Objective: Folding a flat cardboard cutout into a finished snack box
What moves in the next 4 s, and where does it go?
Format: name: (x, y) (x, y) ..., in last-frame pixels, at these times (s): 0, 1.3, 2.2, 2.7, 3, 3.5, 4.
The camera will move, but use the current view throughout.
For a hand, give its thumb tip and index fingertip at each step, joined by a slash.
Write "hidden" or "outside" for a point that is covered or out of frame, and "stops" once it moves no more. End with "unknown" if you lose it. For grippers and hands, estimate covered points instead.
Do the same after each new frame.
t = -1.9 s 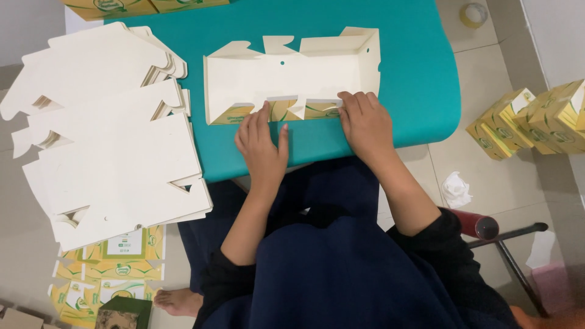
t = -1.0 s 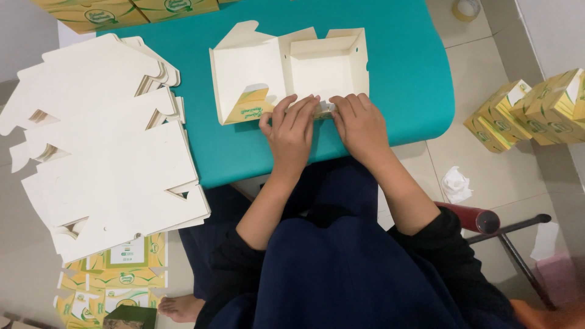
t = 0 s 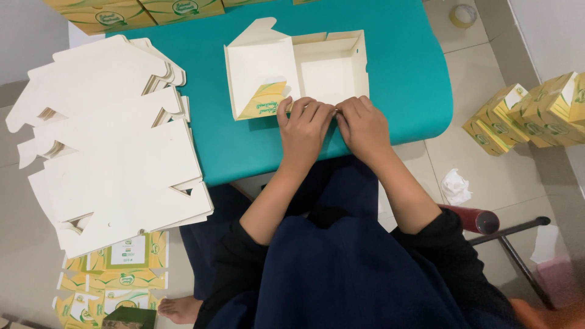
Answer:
yellow and white snack box: (298, 71) (350, 69) (352, 64) stops
left hand: (333, 106)/(332, 106) (293, 114)/(285, 90) (315, 114)/(314, 111) (315, 114)/(316, 110) (301, 111)/(301, 101) (308, 114)/(309, 103) (325, 117)/(326, 94)
right hand: (338, 112)/(337, 109) (350, 116)/(346, 110) (342, 107)/(335, 103) (329, 115)/(326, 110) stops

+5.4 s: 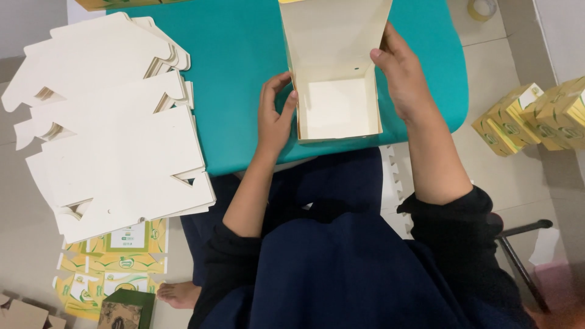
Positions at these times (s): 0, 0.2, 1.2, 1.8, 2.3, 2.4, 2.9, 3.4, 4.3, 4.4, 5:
yellow and white snack box: (336, 75) (341, 79) (342, 94) (338, 98) (343, 101) (343, 99) (343, 100) (341, 102) (337, 87) stops
left hand: (296, 92)/(288, 75) (296, 94)/(289, 75) (307, 104)/(297, 95) (298, 101)/(294, 92) (308, 106)/(301, 91) (304, 105)/(301, 90) (305, 107)/(300, 93) (302, 106)/(298, 94) (295, 108)/(294, 78) (298, 110)/(294, 83) (309, 117)/(302, 100)
right hand: (376, 57)/(379, 21) (385, 78)/(382, 38) (387, 102)/(375, 50) (384, 110)/(380, 52) (386, 108)/(381, 49) (386, 110)/(381, 50) (386, 107)/(383, 50) (383, 110)/(377, 53) (378, 109)/(371, 64) (376, 116)/(375, 61) (369, 118)/(365, 87)

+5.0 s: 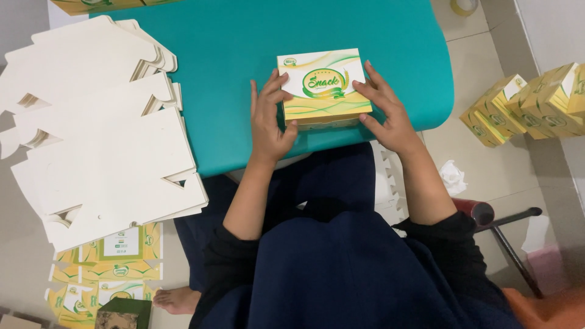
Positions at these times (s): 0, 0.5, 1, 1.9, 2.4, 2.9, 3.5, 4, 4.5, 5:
yellow and white snack box: (324, 87) (319, 88) (318, 89) outside outside hidden hidden hidden hidden hidden
flat cardboard box cutout: (102, 128) (102, 128) (102, 128) (102, 128) (102, 128) (102, 128) (81, 107) (53, 98) (249, 66) (283, 57)
left hand: (298, 115)/(292, 98) (281, 116)/(283, 98) (284, 116)/(272, 93) (82, 94)/outside outside outside (85, 197)/(44, 172) outside (222, 166)/(230, 148) (275, 117)/(269, 87)
right hand: (358, 115)/(352, 84) (359, 113)/(363, 79) (358, 109)/(360, 80) (137, 49)/outside outside (45, 0)/outside (139, 181)/(120, 163) (71, 147)/(52, 148) (296, 144)/(278, 145) (325, 109)/(318, 87)

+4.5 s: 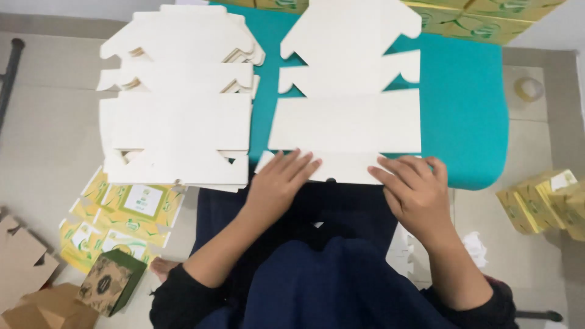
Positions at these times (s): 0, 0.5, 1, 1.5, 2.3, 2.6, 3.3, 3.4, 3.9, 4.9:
flat cardboard box cutout: (347, 91) (368, 90) (363, 89) (360, 93) (364, 96) (365, 101) stops
left hand: (306, 173)/(320, 160) (351, 141)/(362, 115) (350, 168)/(349, 132) (330, 174)/(333, 136) (339, 173)/(339, 131) (339, 166)/(342, 150) (365, 170)/(358, 132) (366, 172)/(359, 132) (363, 177)/(357, 132) (335, 134)/(309, 104)
right hand: (385, 173)/(368, 169) (400, 148)/(405, 127) (366, 167)/(371, 140) (339, 169)/(346, 136) (368, 166)/(386, 140) (386, 175)/(382, 155) (395, 99)/(390, 90) (391, 104)/(388, 94) (382, 153)/(384, 137) (395, 152)/(388, 141)

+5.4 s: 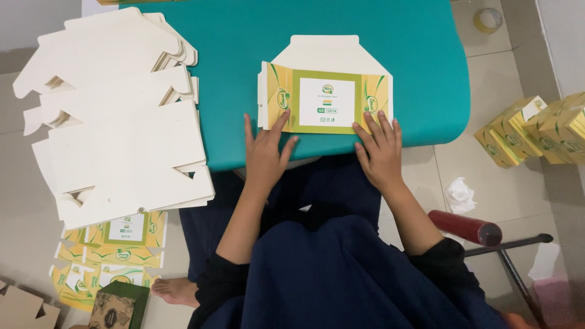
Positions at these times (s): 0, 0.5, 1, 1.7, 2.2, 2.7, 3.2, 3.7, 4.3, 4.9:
flat cardboard box cutout: (325, 88) (342, 83) (319, 72) (322, 73) (318, 70) (347, 64) (388, 70) (341, 79) stops
left hand: (296, 135)/(287, 109) (303, 122)/(296, 102) (326, 154)/(309, 124) (333, 166)/(319, 133) (308, 164)/(300, 138) (307, 170)/(299, 141) (282, 144)/(282, 123) (258, 128)/(256, 109) (269, 135)/(271, 114) (282, 146)/(278, 120)
right hand: (354, 142)/(352, 124) (333, 153)/(333, 129) (324, 133)/(327, 110) (324, 141)/(322, 130) (383, 101)/(385, 87) (422, 54)/(421, 40) (341, 130)/(335, 125) (301, 160)/(297, 133) (275, 151)/(279, 120) (304, 161)/(291, 135)

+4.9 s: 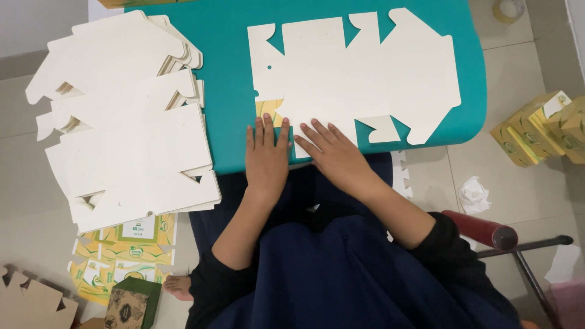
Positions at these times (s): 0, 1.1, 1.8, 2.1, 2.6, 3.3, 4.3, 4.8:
left hand: (290, 146)/(286, 119) (316, 153)/(297, 116) (317, 156)/(296, 116) (318, 156)/(296, 116) (318, 156)/(296, 117) (358, 166)/(350, 118) (361, 159)/(351, 116) (362, 161)/(351, 118)
right hand: (312, 162)/(298, 136) (320, 133)/(316, 117) (314, 144)/(313, 121) (365, 154)/(367, 122) (377, 105)/(391, 81) (349, 123)/(369, 100) (380, 158)/(390, 139) (394, 140)/(396, 137)

